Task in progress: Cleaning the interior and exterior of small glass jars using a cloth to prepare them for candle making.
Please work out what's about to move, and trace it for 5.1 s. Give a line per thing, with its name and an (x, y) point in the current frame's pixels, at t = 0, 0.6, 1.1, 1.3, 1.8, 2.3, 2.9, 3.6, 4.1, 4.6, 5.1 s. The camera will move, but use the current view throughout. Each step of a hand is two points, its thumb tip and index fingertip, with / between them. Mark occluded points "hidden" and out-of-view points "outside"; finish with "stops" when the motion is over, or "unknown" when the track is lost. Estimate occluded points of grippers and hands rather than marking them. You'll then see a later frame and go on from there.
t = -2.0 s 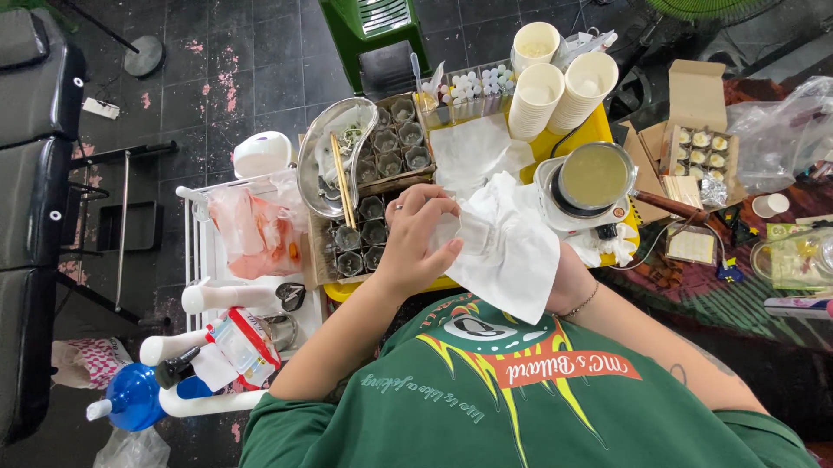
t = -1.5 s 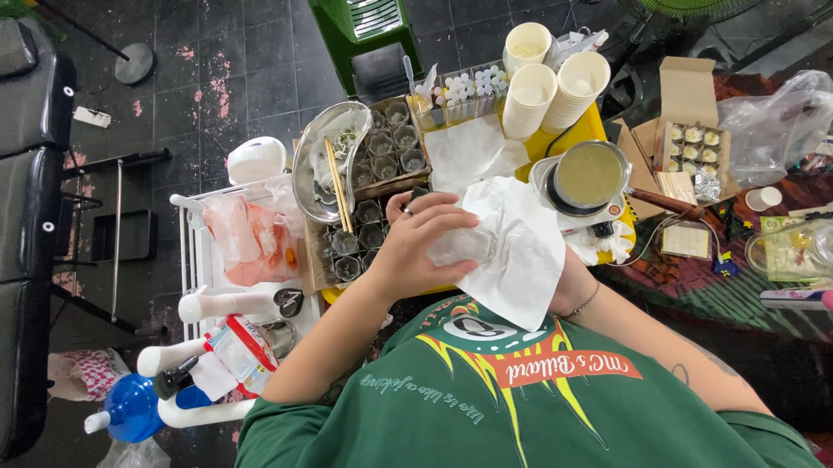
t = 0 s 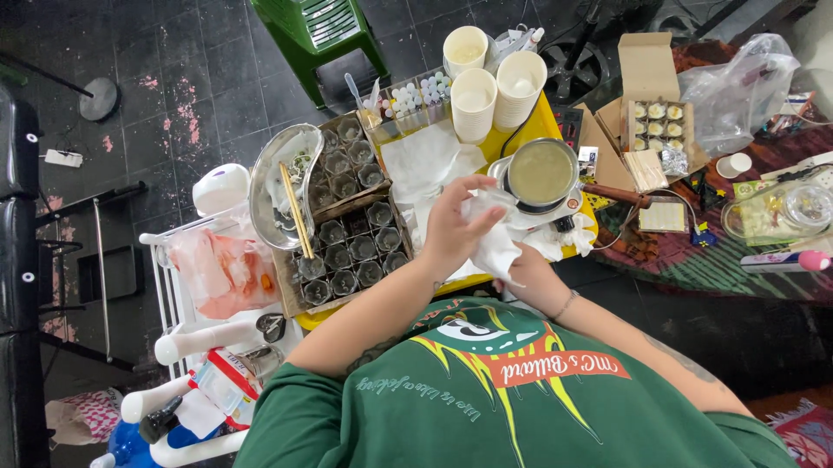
small clear glass jar: (482, 212) (524, 179) (531, 174) (529, 172) (530, 175) (526, 177) (537, 175) (520, 165) (533, 170) stops
white wiping cloth: (496, 241) (539, 214) (541, 214) (540, 214) (532, 215) (536, 223) (534, 221) (506, 212) (514, 212) stops
left hand: (502, 212)/(492, 185) (539, 173)/(514, 158) (548, 169)/(519, 159) (548, 167)/(516, 160) (543, 167)/(514, 169) (545, 177)/(516, 164) (550, 187)/(535, 160) (518, 154)/(523, 157) (532, 166)/(539, 156) stops
right hand: (491, 263)/(484, 260) (536, 228)/(550, 197) (541, 222)/(565, 193) (544, 224)/(563, 200) (532, 227)/(556, 197) (559, 217)/(575, 196) (555, 218)/(571, 198) (531, 226)/(548, 191) (541, 209)/(573, 173) (542, 213)/(567, 181) (550, 214)/(576, 177)

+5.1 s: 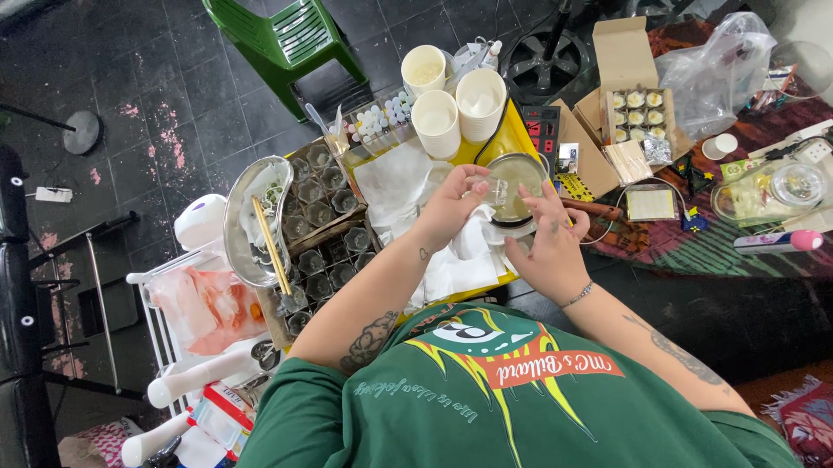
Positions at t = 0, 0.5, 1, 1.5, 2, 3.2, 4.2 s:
right hand: (509, 240)/(528, 203) (504, 235)/(521, 201) (512, 238)/(518, 211) (526, 232)/(540, 201) stops

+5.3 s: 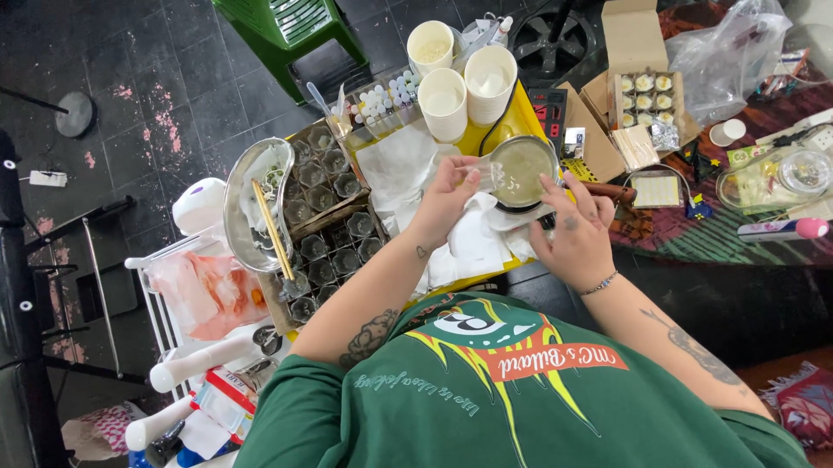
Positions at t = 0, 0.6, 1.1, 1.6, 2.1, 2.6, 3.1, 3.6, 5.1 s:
small clear glass jar: (484, 175) (478, 174) (474, 183) (468, 193) (467, 200) (436, 221) (393, 266) (365, 272) (387, 261)
white wiping cloth: (474, 230) (461, 232) (456, 238) (448, 247) (442, 253) (415, 281) (405, 324) (416, 287) (437, 278)
left hand: (477, 174)/(477, 165) (465, 174)/(469, 164) (461, 183)/(466, 172) (456, 192)/(460, 181) (453, 199)/(461, 187) (423, 224)/(428, 203) (377, 276)/(378, 248) (332, 281)/(351, 251) (382, 278)/(372, 250)
right hand: (532, 222)/(544, 192) (528, 237)/(535, 200) (521, 251)/(541, 216) (538, 232)/(544, 222) (529, 251)/(540, 241) (544, 227)/(522, 221) (431, 280)/(411, 267) (428, 286)/(410, 254) (459, 248)/(428, 242)

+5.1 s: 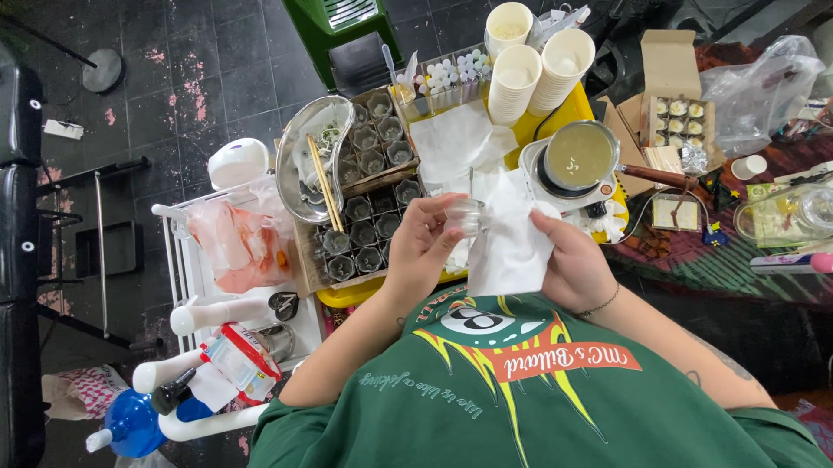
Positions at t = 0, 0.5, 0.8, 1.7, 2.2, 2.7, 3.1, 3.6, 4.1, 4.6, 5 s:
small clear glass jar: (466, 217) (466, 220) (479, 224) (506, 234) (484, 229) (495, 244) (490, 242) (492, 249) (479, 243) (496, 246) (503, 250)
white wiping cloth: (509, 242) (518, 222) (524, 229) (540, 218) (539, 228) (543, 244) (559, 231) (540, 226) (533, 209) (524, 214) (518, 207)
left hand: (459, 233)/(453, 205) (438, 216)/(453, 199) (471, 229)/(472, 206) (502, 246)/(498, 213) (463, 220)/(475, 200) (480, 236)/(491, 217) (468, 226)/(491, 215) (479, 244)/(492, 223) (461, 251)/(474, 221) (505, 277)/(519, 263) (496, 280)/(513, 274)
right hand: (537, 213)/(503, 207) (573, 209)/(523, 206) (538, 235)/(516, 214) (544, 214)/(520, 200) (539, 222)/(521, 196) (536, 247)/(535, 233) (528, 245)/(531, 215) (538, 241)/(537, 208) (549, 226)/(542, 197) (526, 237)/(513, 207) (542, 219)/(520, 197)

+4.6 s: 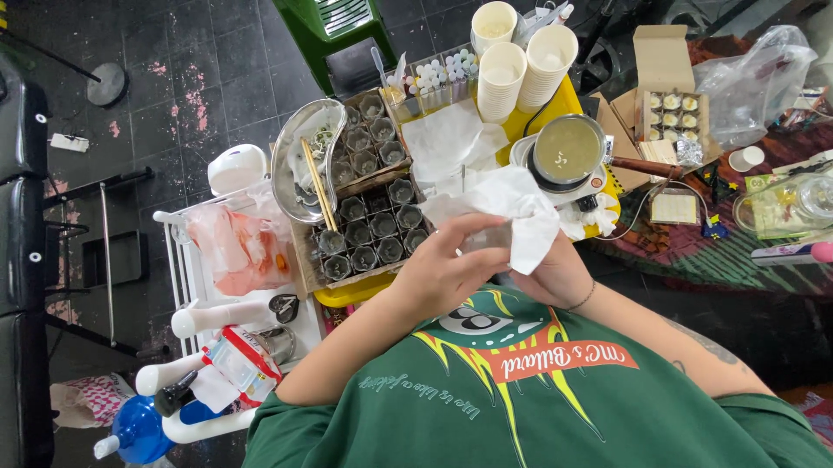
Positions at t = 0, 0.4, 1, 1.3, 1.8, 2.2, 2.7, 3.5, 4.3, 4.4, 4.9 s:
small clear glass jar: (487, 242) (494, 246) (485, 246) (484, 227) (476, 211) (478, 222) (462, 202) (476, 220) (468, 227) stops
white wiping cloth: (515, 211) (509, 204) (519, 219) (515, 216) (521, 204) (515, 202) (525, 217) (527, 203) (524, 240) (518, 244) (512, 225)
left hand: (497, 273)/(509, 258) (488, 276)/(503, 268) (496, 263)/(481, 220) (489, 257)/(456, 210) (484, 231)/(482, 198) (479, 235)/(500, 213) (450, 206)/(457, 175) (471, 238)/(468, 198) (455, 230)/(464, 203) (463, 235)/(465, 202) (482, 239)/(470, 204)
right hand: (518, 233)/(504, 203) (533, 215)/(512, 193) (503, 223)/(507, 213) (525, 207)/(517, 184) (509, 230)/(503, 210) (508, 219)/(499, 203) (505, 232)/(501, 210) (515, 236)/(509, 217) (511, 260)/(504, 226) (519, 269)/(508, 227) (504, 253)/(493, 240)

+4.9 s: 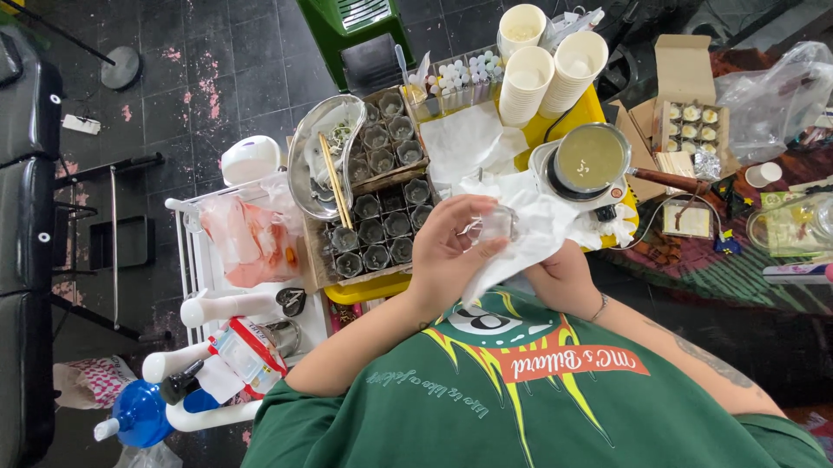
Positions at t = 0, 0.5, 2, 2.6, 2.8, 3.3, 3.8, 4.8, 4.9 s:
small clear glass jar: (489, 227) (500, 230) (490, 225) (508, 246) (503, 255) (470, 246) (390, 199) stops
white wiping cloth: (531, 231) (523, 262) (544, 242) (539, 222) (527, 237) (506, 239) (545, 254) stops
left hand: (504, 246)/(494, 210) (492, 235)/(494, 206) (472, 223)/(481, 201) (516, 265)/(525, 253) (503, 274)/(520, 260) (475, 261)/(485, 253) (404, 212)/(389, 182) (405, 235)/(383, 226) (406, 234)/(383, 224)
right hand: (521, 260)/(511, 246) (516, 261)/(528, 245) (533, 244)/(535, 228) (543, 231)/(522, 228) (537, 241)/(522, 227) (518, 238)/(502, 232) (571, 243)/(548, 233) (564, 236)/(530, 226) (563, 239)/(529, 231)

